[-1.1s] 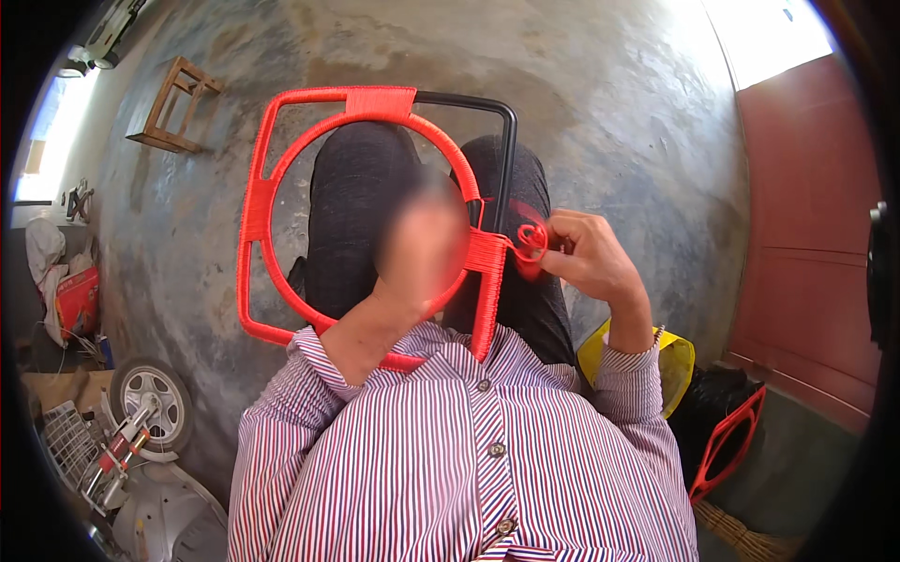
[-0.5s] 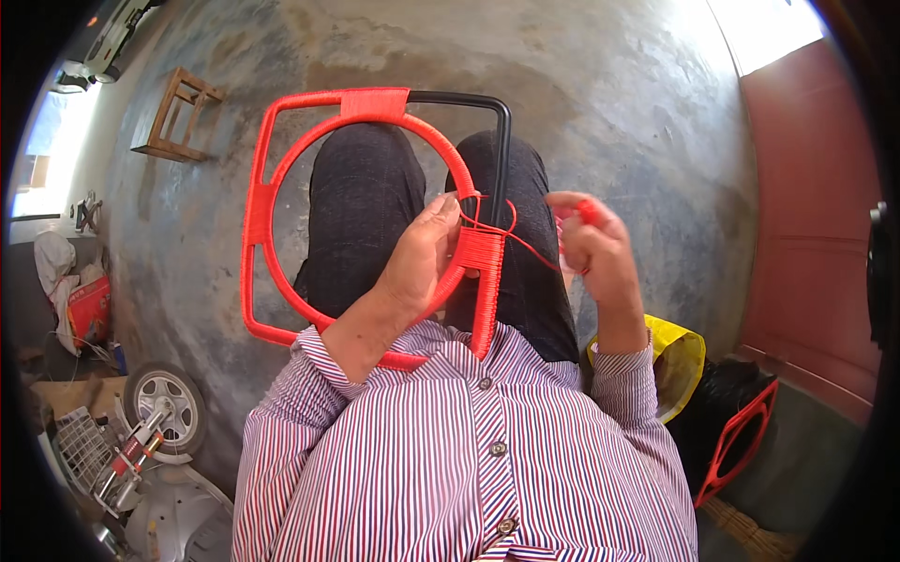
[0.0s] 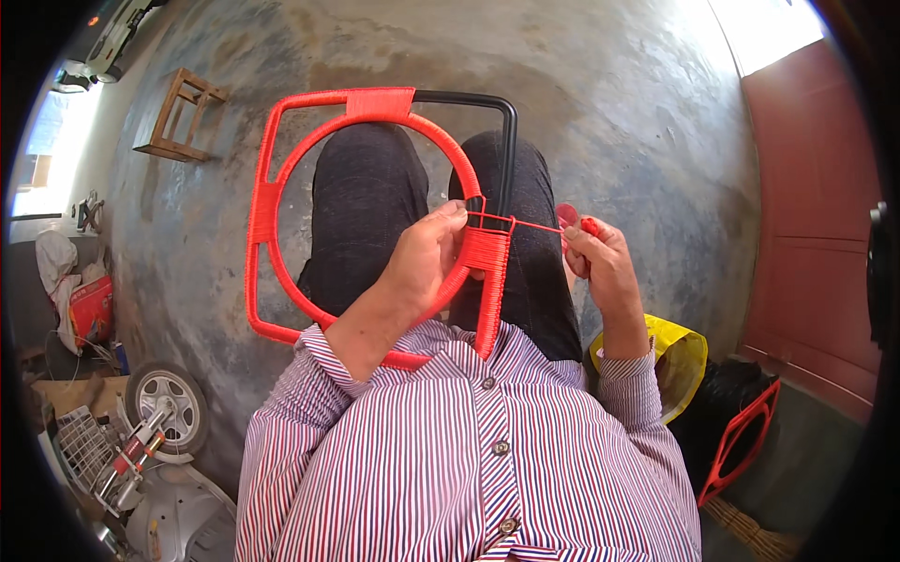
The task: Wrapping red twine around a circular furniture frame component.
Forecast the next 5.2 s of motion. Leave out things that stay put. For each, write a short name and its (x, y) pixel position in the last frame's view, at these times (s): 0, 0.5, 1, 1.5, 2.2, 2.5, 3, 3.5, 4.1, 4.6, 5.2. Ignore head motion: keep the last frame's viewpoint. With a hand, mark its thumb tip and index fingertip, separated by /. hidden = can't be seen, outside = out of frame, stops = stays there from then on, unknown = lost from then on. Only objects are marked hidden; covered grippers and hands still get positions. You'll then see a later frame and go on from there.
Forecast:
red twine bundle: (584, 229) (591, 244) (579, 259) (474, 207) (454, 194) (452, 204) (452, 196) (479, 186) (483, 184) (476, 189) (472, 190)
left hand: (459, 210)/(484, 205) (458, 219)/(482, 212) (461, 227)/(483, 215) (452, 200)/(460, 197) (473, 230)/(482, 218) (477, 229)/(485, 219) (472, 222)/(470, 208) (476, 226)/(475, 200) (475, 229)/(484, 197) stops
right hand: (572, 229)/(582, 251) (580, 244)/(583, 259) (567, 263)/(572, 282) (498, 203)/(485, 176) (522, 205)/(532, 172) (512, 233)/(512, 221) (514, 219)/(523, 214) (517, 219)/(539, 201) (513, 225)/(519, 205) (510, 209)/(511, 194) (511, 219)/(513, 191)

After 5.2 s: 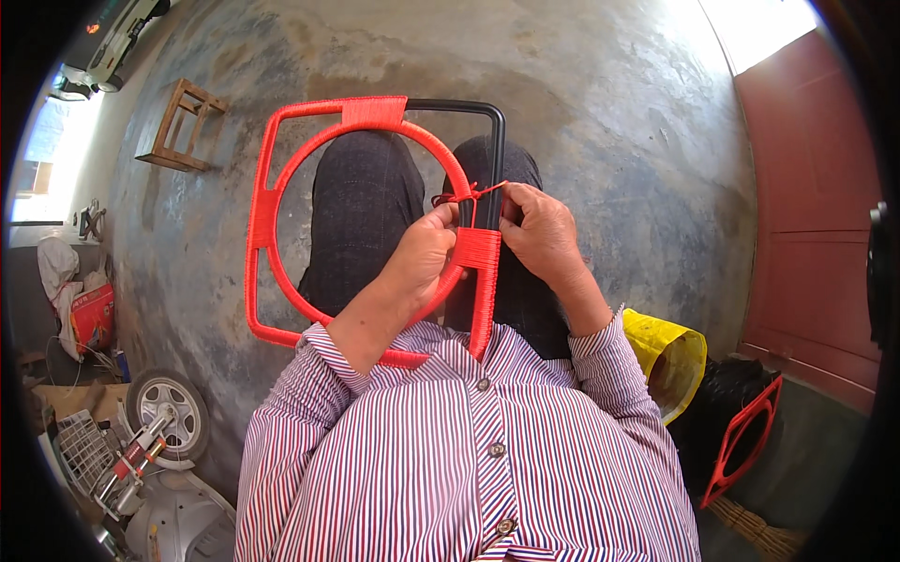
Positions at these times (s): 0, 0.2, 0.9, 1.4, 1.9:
right hand: (503, 221)/(504, 194) (502, 220)/(505, 210) (500, 219)/(506, 214) stops

